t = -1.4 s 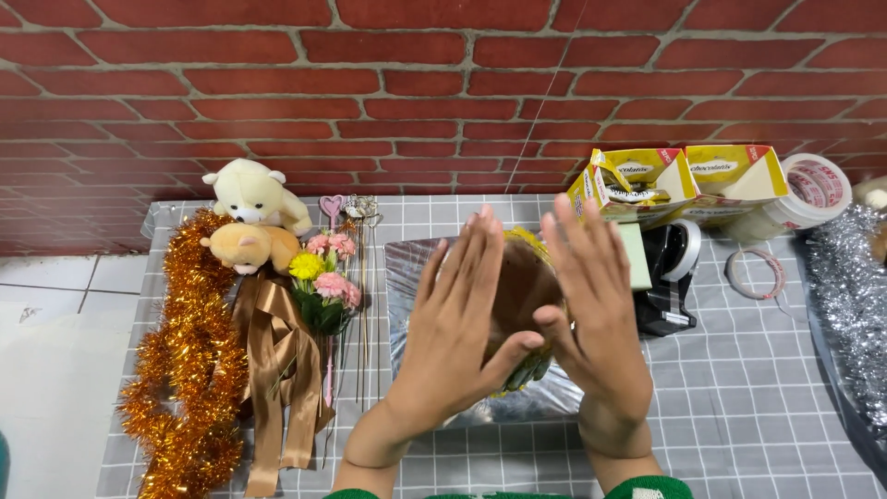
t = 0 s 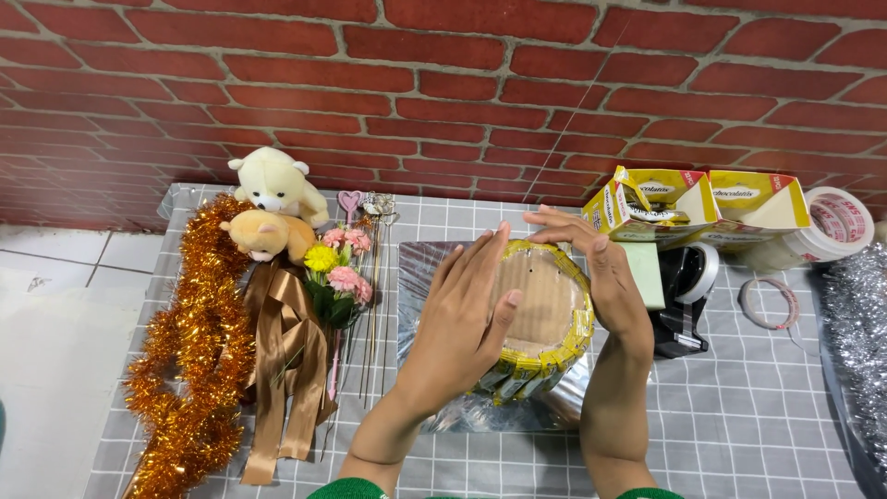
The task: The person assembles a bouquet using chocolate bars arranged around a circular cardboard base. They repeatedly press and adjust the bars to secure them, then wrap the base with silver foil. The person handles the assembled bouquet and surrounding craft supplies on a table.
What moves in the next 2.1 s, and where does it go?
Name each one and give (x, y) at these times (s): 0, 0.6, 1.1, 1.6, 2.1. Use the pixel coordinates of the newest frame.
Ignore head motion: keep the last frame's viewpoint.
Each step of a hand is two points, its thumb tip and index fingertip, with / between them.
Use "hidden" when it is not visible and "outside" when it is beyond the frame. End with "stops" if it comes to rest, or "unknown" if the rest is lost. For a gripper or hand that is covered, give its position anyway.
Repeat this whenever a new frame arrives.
left hand: (516, 295)/(504, 229) (413, 270)/(422, 224) (344, 279)/(346, 281) (344, 285)/(336, 286) (348, 285)/(341, 282)
right hand: (609, 233)/(525, 237) (541, 338)/(519, 291) (535, 350)/(509, 302) (531, 339)/(503, 293) (526, 337)/(501, 287)

